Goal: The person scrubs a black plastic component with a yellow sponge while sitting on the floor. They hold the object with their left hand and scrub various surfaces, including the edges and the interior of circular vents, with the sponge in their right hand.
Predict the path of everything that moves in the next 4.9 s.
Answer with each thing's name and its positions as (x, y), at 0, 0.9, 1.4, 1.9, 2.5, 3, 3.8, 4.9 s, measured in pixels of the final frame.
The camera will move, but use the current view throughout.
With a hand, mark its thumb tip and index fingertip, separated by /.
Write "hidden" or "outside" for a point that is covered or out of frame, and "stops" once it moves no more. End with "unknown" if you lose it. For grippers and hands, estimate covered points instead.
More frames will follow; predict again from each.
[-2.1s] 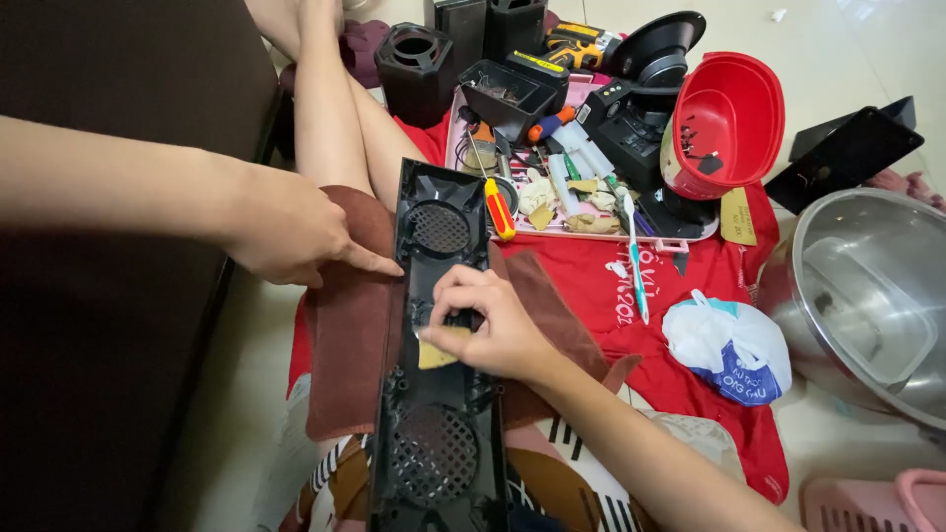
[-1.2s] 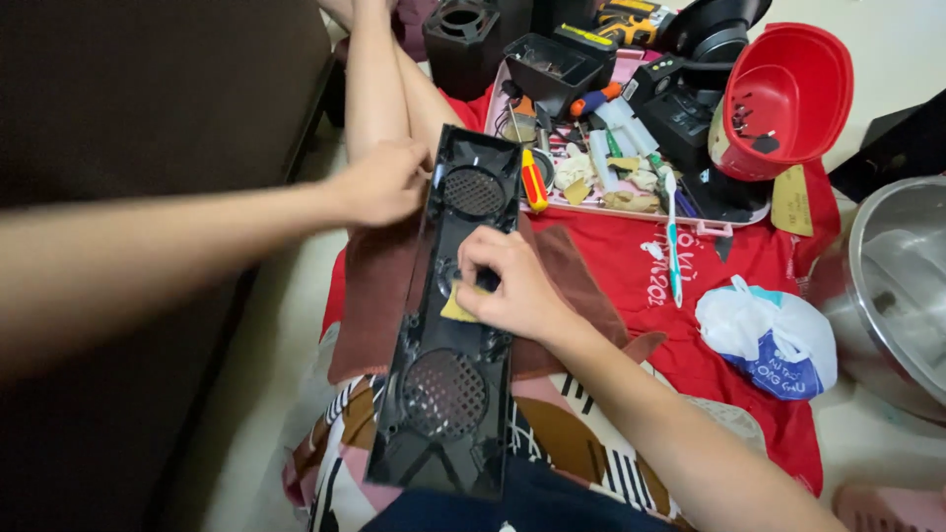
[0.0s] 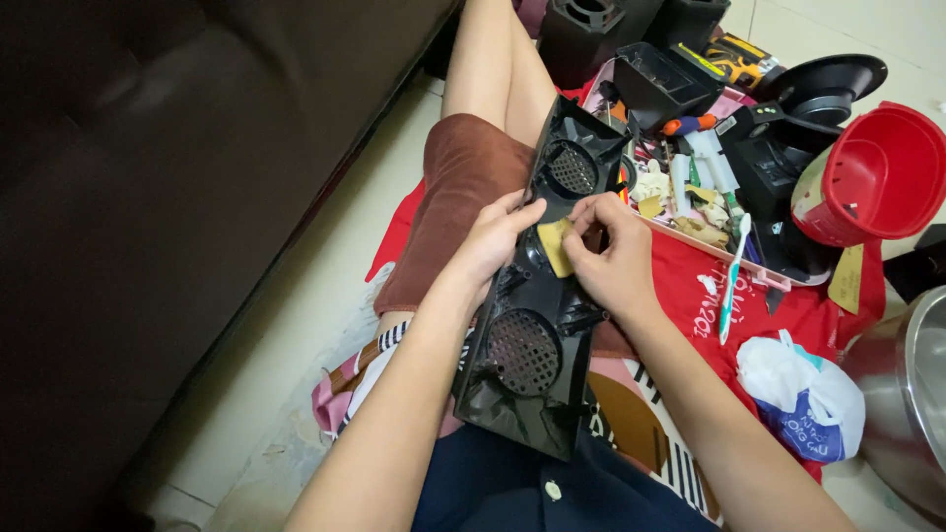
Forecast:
small yellow sponge: (557, 247) (561, 272) (563, 270) (554, 256) (553, 258) (552, 260) (558, 266) (556, 270)
right hand: (572, 237)/(576, 240) (570, 249)/(578, 258) (574, 249)/(580, 257) (574, 246)/(576, 250) (567, 248)/(572, 252) (555, 247)/(567, 251) (565, 246)/(576, 255) (562, 249)/(572, 260)

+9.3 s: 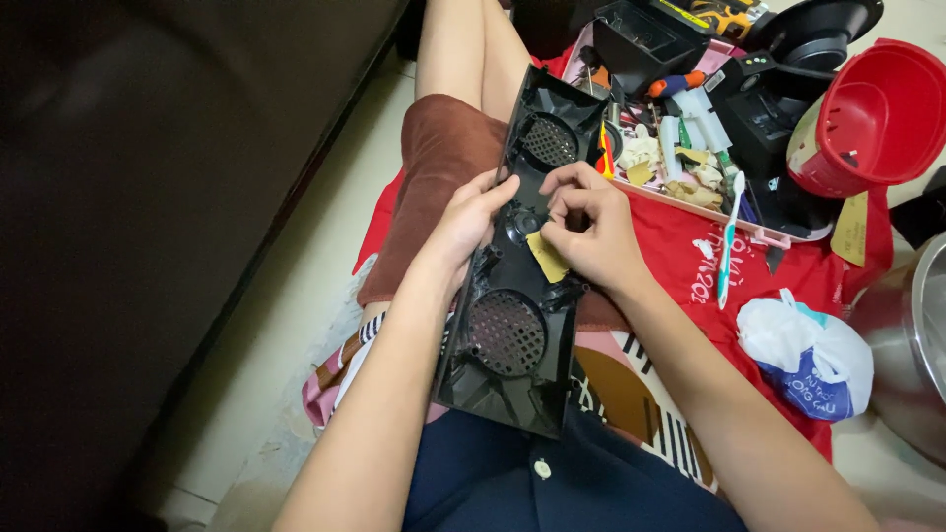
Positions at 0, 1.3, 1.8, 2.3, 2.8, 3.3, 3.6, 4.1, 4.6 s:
small yellow sponge: (547, 256) (536, 234) (538, 235) (537, 240) (534, 225) (530, 229) (533, 234) (533, 229) (532, 223)
right hand: (552, 228)/(557, 239) (542, 211)/(550, 222) (545, 211)/(552, 225) (544, 217)/(552, 227) (540, 207)/(550, 217) (535, 210)/(547, 221) (535, 216)/(548, 226) (540, 210)/(552, 221) (538, 204)/(550, 215)

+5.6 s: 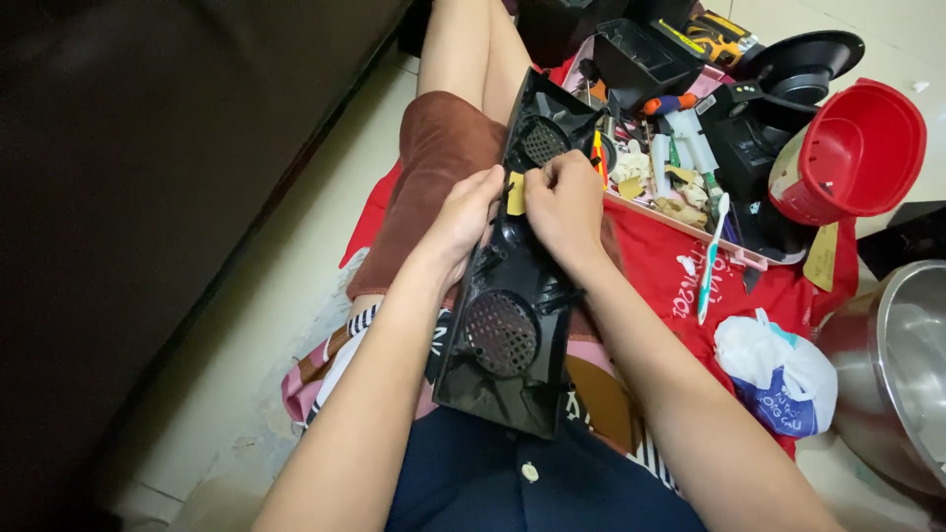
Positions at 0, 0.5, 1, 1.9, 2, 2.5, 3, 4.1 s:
black plastic speaker panel: (520, 254) (522, 255) (519, 256) (523, 262) (522, 261) (520, 261) (525, 261) (540, 264)
small yellow sponge: (517, 194) (517, 197) (518, 211) (523, 219) (522, 219) (521, 213) (529, 216) (545, 235)
left hand: (495, 172)/(504, 174) (510, 165)/(517, 167) (515, 164)/(518, 168) (522, 167)/(522, 170) (521, 168)/(523, 172) (518, 169)/(517, 170) (512, 172)/(512, 172) (546, 180)/(523, 172)
right hand: (540, 178)/(543, 197) (540, 183)/(540, 202) (538, 186)/(537, 207) (536, 208)/(541, 223) (538, 208)/(540, 222) (536, 205)/(539, 217) (542, 204)/(544, 220) (551, 206)/(545, 220)

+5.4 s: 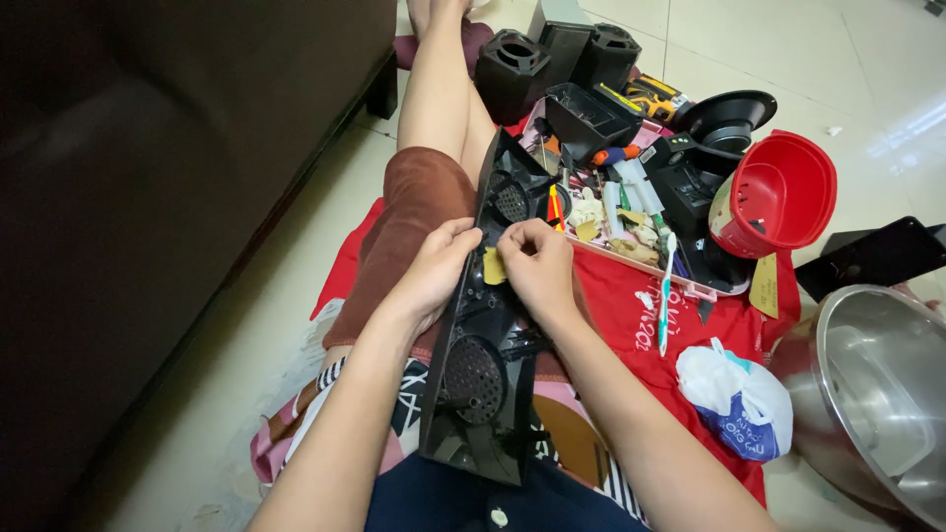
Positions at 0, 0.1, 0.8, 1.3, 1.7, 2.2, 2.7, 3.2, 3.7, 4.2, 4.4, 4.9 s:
small yellow sponge: (494, 266) (494, 256) (493, 258) (493, 256) (491, 252) (488, 259) (489, 252) (489, 252) (512, 247) (500, 257) (504, 258) (507, 249)
left hand: (475, 229)/(468, 220) (472, 229)/(465, 221) (478, 225)/(471, 218) (484, 228)/(471, 216) (493, 212)/(478, 211) (492, 221)/(473, 215) (491, 220)/(473, 217) (492, 221)/(472, 216) (477, 237)/(462, 212) (478, 243)/(466, 219) (477, 247)/(467, 218) (477, 253)/(470, 222)
right hand: (507, 243)/(507, 258) (509, 241)/(508, 254) (507, 240)/(510, 254) (509, 242)/(512, 257) (506, 239)/(507, 251) (502, 242)/(506, 256) (505, 238)/(508, 253) (506, 241)/(508, 254) (517, 231)/(532, 238) (502, 249)/(507, 245) (513, 253)/(511, 246) (516, 251)/(515, 244)

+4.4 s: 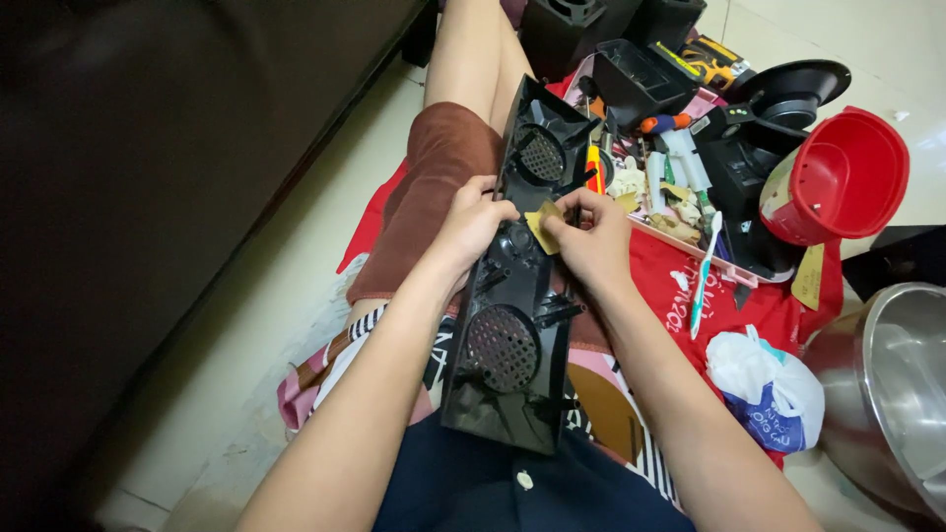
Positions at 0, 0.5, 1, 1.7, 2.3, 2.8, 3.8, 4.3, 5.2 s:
small yellow sponge: (544, 228) (548, 218) (547, 215) (546, 221) (545, 221) (545, 216) (547, 210) (549, 212) (531, 194)
left hand: (519, 213)/(508, 182) (518, 219)/(512, 186) (516, 220)/(508, 186) (518, 216)/(505, 186) (518, 213)/(506, 187) (524, 213)/(511, 187) (523, 212)/(508, 186) (520, 215)/(507, 187) (517, 175)/(513, 183)
right hand: (554, 223)/(552, 215) (557, 221)/(557, 213) (555, 220)/(557, 211) (555, 222)/(558, 217) (558, 224)/(557, 220) (545, 223)/(551, 213) (550, 214)/(554, 205) (553, 219)/(558, 210) (532, 190)/(539, 182)

